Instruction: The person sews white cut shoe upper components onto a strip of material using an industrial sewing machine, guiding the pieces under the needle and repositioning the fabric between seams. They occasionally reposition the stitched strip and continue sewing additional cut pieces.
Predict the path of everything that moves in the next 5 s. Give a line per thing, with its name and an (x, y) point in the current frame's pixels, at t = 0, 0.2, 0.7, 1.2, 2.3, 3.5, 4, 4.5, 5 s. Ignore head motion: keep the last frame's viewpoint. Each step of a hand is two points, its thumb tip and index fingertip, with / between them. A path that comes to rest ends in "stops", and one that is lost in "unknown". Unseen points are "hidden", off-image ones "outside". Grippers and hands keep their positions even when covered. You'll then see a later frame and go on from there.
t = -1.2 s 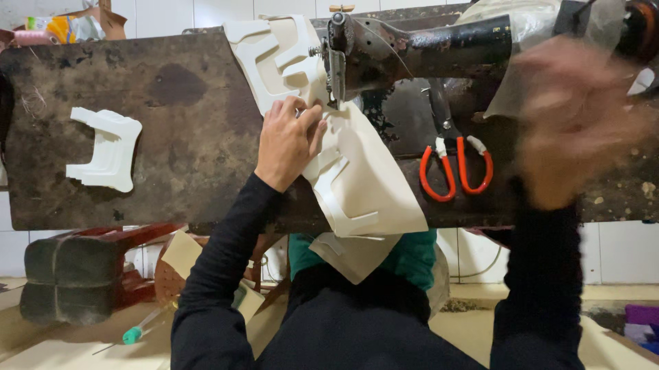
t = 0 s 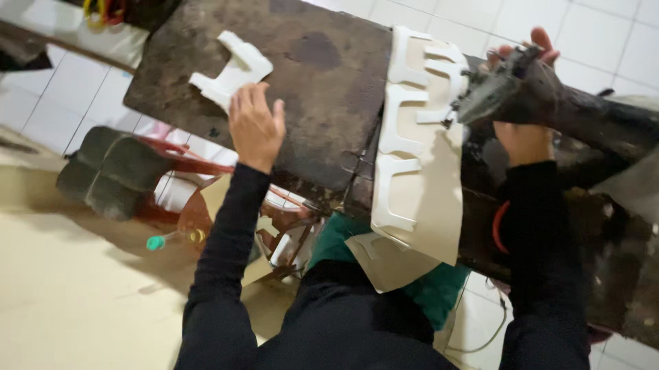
cream strip with white overlays: (424, 149) (420, 145) (401, 153) (410, 159) (406, 149) (382, 142) (383, 144) (387, 144) (399, 144)
white U-shaped shoe piece: (238, 70) (236, 68) (428, 173) (429, 175) (431, 157) (425, 131) (426, 130) (430, 132) (423, 146)
left hand: (284, 104)/(269, 89) (250, 92)/(235, 83) (423, 176)/(419, 163) (429, 159)/(440, 150) (450, 161)/(452, 142) (420, 140)/(430, 129) (422, 136)/(430, 128) (422, 141)/(428, 130) (436, 154)/(436, 139)
right hand: (512, 73)/(494, 59) (468, 122)/(469, 102) (399, 218)/(428, 185) (416, 224)/(446, 190) outside (498, 81)/(500, 50) (490, 121)/(500, 98) (486, 121)/(490, 114) (497, 117)/(499, 106)

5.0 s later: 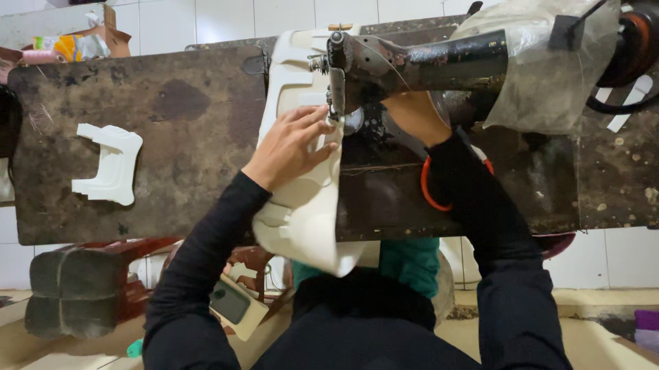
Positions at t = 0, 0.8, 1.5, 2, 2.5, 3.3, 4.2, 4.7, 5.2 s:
cream strip with white overlays: (304, 149) (321, 166) (317, 154) (315, 143) (318, 145) (316, 144) (315, 145) (330, 149) (332, 146)
white U-shaped shoe piece: (323, 142) (344, 161) (339, 157) (334, 147) (333, 126) (322, 101) (316, 92) stops
left hand: (334, 148)/(327, 134) (345, 169)/(341, 140) (349, 174)/(342, 145) (344, 164)/(340, 133) (338, 150)/(325, 123) (327, 134)/(331, 111) (319, 122)/(326, 104) (326, 135)/(321, 118) (329, 135)/(322, 121)
right hand: (371, 86)/(366, 75) (383, 257)/(383, 250) (381, 196)/(379, 182) (361, 142)/(351, 128) (362, 145)/(352, 131) (369, 107)/(365, 104) (360, 97)/(357, 86) (364, 89)/(359, 73) (364, 89)/(359, 74)

